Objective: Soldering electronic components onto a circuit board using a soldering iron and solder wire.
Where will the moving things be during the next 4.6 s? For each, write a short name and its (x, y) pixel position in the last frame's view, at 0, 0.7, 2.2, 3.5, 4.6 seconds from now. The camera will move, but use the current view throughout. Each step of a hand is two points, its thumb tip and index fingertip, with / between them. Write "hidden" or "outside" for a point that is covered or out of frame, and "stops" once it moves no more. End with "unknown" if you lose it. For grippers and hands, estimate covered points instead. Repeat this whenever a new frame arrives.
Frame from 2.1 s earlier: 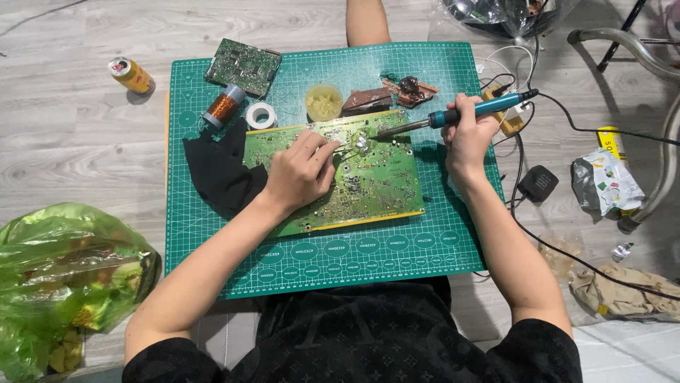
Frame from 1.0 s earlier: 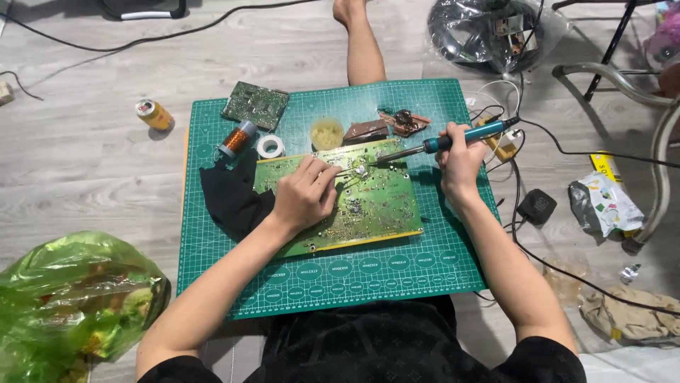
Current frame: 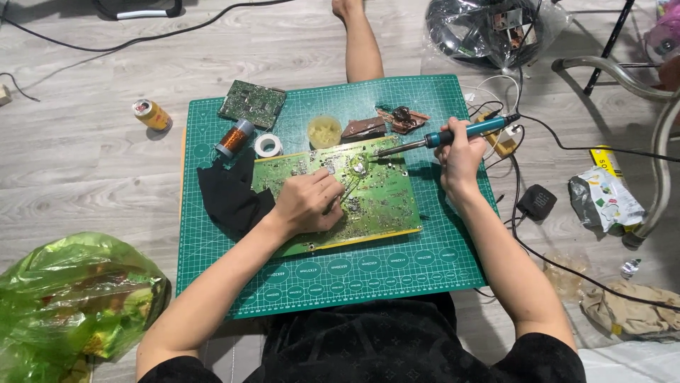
teal soldering iron: (446, 137) (445, 131) (446, 121) (417, 119) (418, 115)
metal tweezers: (344, 194) (325, 191) (325, 191) (325, 191) hidden
black cloth: (233, 196) (233, 196) (233, 196) (266, 192) (279, 181)
left hand: (337, 195)/(334, 196) (413, 363)/(436, 349) (239, 226)/(251, 222) (249, 182)/(260, 166) (325, 185)/(320, 167)
right hand: (454, 119)/(444, 131) (457, 114)/(448, 126) (474, 106)/(463, 118) (434, 113)/(432, 126) (438, 114)/(420, 126)

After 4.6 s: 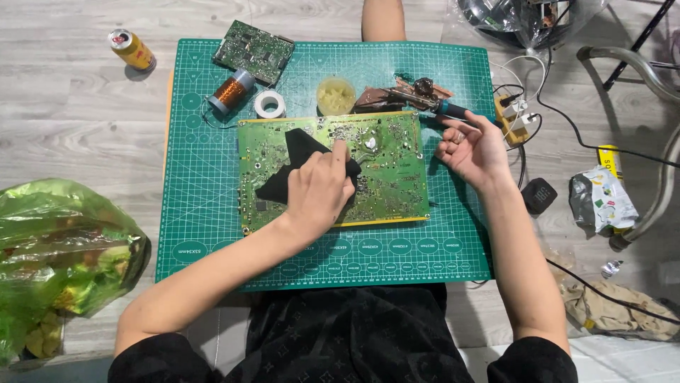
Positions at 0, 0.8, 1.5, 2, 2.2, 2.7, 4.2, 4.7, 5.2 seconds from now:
metal tweezers: hidden hidden hidden hidden hidden hidden (377, 168) (371, 186) (371, 193)
black cloth: (295, 168) (339, 164) (353, 175) (349, 170) (350, 168) (346, 158) (295, 127) (348, 167) (338, 165)
left hand: (344, 177)/(344, 158) (330, 151)/(294, 136) (345, 175)/(307, 161) (339, 172)/(303, 162) (346, 175)/(309, 167) (321, 151)/(309, 147) (283, 127)/(243, 115) (335, 169)/(297, 129) (322, 154)/(284, 133)
right hand: (469, 110)/(446, 120) (379, 190)/(379, 187) (354, 189)/(359, 181) (349, 190)/(352, 182) (347, 192)/(352, 188) (361, 182)/(367, 184) (385, 179)/(383, 190) (380, 182)/(373, 185) (379, 184)/(371, 194)

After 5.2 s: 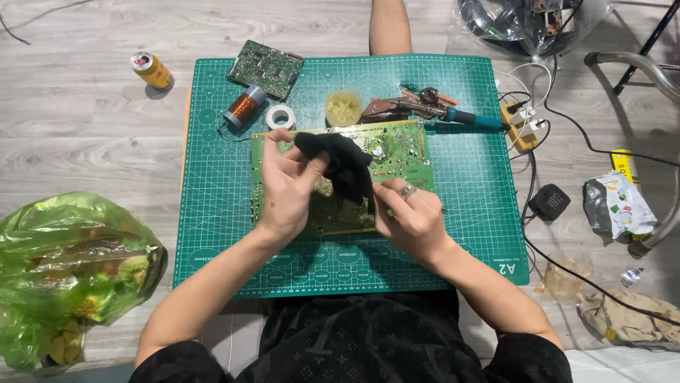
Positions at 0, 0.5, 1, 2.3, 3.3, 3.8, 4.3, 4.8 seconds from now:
metal tweezers: (374, 191) (381, 171) (369, 187) (366, 201) (402, 125) (357, 175) (332, 152) (319, 129)
black cloth: (342, 163) (318, 136) (350, 156) (345, 174) (308, 149) (267, 161) stops
left hand: (327, 153)/(292, 134) (305, 132)/(277, 86) (339, 165)/(311, 89) (338, 179)/(312, 117) (299, 130)/(315, 117) (363, 184)/(362, 183) (337, 162)/(347, 173) (314, 140)/(315, 134)
right hand: (381, 180)/(373, 191) (397, 169)/(393, 175) (372, 194)/(380, 199) (374, 216)/(377, 218) (402, 146)/(400, 142) (373, 183)/(375, 185) (382, 190)/(385, 190) (462, 121)/(458, 103)

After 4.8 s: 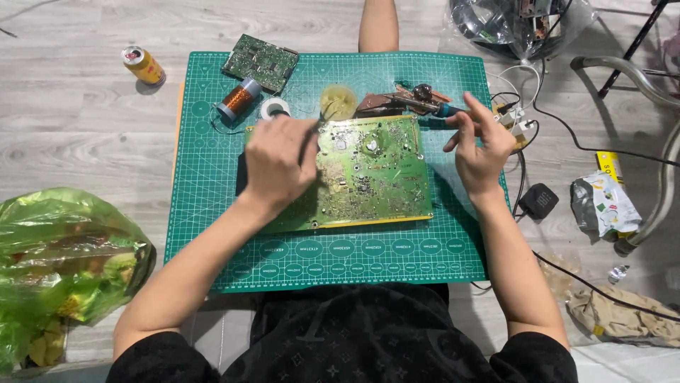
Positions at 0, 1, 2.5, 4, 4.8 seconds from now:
metal tweezers: (322, 117) (297, 100) (263, 101) (304, 109) (319, 119)
black cloth: (244, 173) (244, 173) (311, 208) (324, 175) (324, 175)
left hand: (317, 128)/(318, 122) (304, 116)/(285, 123) (256, 117)/(278, 130) (298, 125)/(293, 135) (312, 125)/(305, 131)
right hand: (465, 110)/(461, 93) (422, 202)/(448, 195) (359, 216)/(353, 212) (464, 124)/(452, 124) (451, 131)/(466, 102)

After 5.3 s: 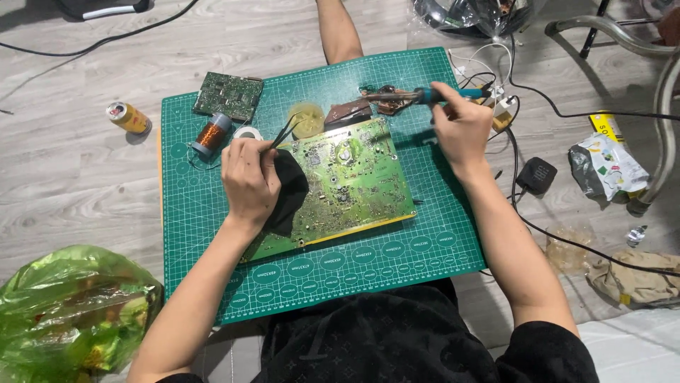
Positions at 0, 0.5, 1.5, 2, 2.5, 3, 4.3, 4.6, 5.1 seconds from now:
teal soldering iron: (427, 96) (435, 99) (430, 113) (420, 116) stops
metal tweezers: (283, 134) (283, 134) (301, 156) (316, 153) (318, 157) (321, 158) stops
left hand: (272, 144)/(274, 145) (272, 146)/(275, 144) (295, 156)/(297, 153) (300, 153)/(306, 151) (297, 154)/(309, 152) (297, 155)/(312, 151) (305, 155)/(316, 147) stops
right hand: (432, 103)/(429, 84) (452, 96)/(442, 81) (446, 87)/(437, 99) (429, 99)/(422, 111) (425, 101)/(422, 111) (424, 102)/(422, 111) (428, 105)/(422, 115) stops

